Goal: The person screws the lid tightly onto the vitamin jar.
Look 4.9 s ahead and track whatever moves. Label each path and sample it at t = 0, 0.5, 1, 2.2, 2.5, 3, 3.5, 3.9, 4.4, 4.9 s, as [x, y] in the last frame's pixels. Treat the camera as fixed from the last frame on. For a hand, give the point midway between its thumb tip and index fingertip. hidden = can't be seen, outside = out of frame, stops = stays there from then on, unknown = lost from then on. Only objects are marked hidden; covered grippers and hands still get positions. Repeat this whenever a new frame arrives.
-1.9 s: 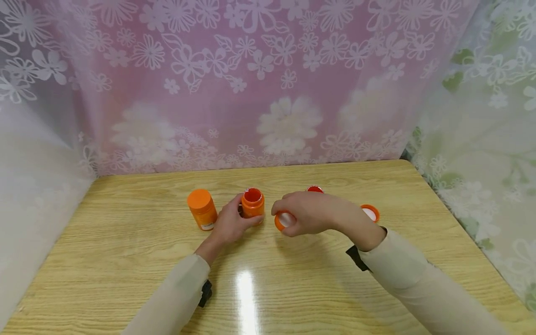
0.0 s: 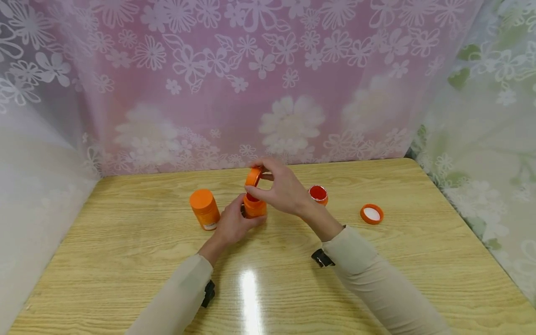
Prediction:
orange screw lid with white liner: [254, 177] [255, 186] [254, 191] [254, 193] [255, 193] [253, 194] stops
right hand: [254, 179] [259, 189] [260, 196] [259, 200] [255, 193] stops

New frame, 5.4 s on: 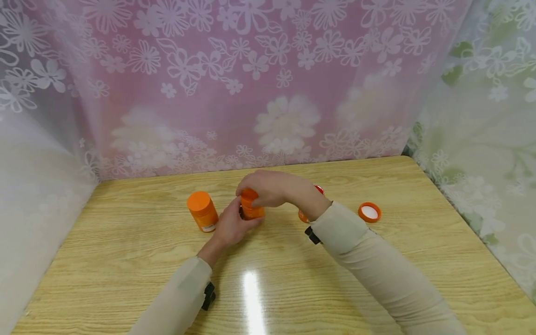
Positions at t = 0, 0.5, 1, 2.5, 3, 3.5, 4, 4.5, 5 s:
right hand: [252, 200] [251, 199] [250, 200] [252, 198] [245, 197] [250, 202] [254, 201] [247, 187] [254, 200]

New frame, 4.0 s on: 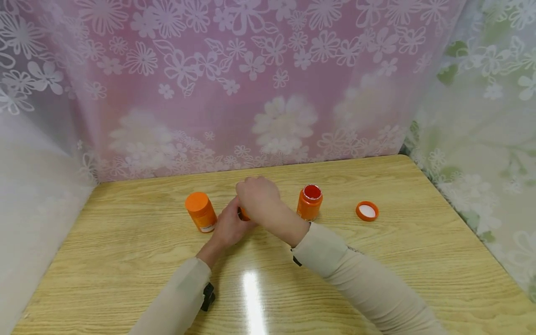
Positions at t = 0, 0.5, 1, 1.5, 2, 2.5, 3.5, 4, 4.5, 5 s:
right hand: [251, 200] [244, 187] [251, 200] [249, 199] [248, 191] [250, 203] [244, 199] [248, 205] [244, 201] [241, 193]

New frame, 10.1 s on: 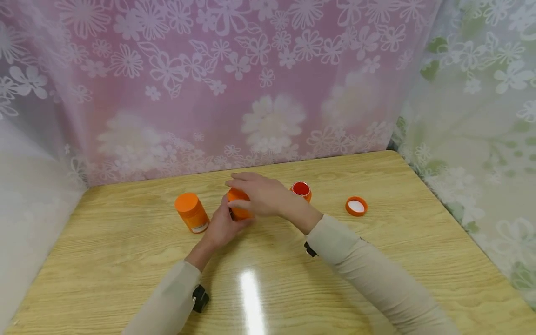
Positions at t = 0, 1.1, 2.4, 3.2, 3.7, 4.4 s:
orange screw lid with white liner: [356, 206] [356, 206] [353, 208] [352, 209] [350, 208] [345, 196]
left hand: [251, 203] [292, 195] [308, 199] stops
right hand: [235, 194] [344, 180] [350, 209] [349, 210] [349, 209] [340, 198]

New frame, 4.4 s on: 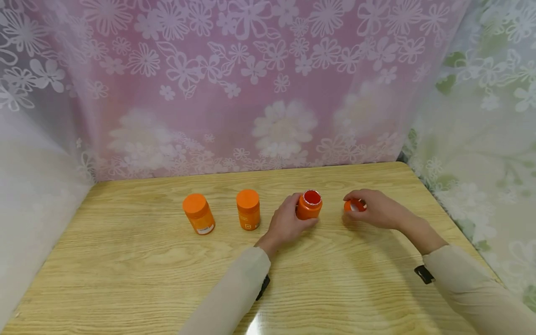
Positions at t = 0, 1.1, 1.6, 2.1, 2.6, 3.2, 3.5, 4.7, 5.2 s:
orange screw lid with white liner: [355, 206] [319, 184] [313, 191] [311, 194] stops
right hand: [350, 207] [321, 182] [321, 193] [318, 200] [316, 190] [309, 202] stops

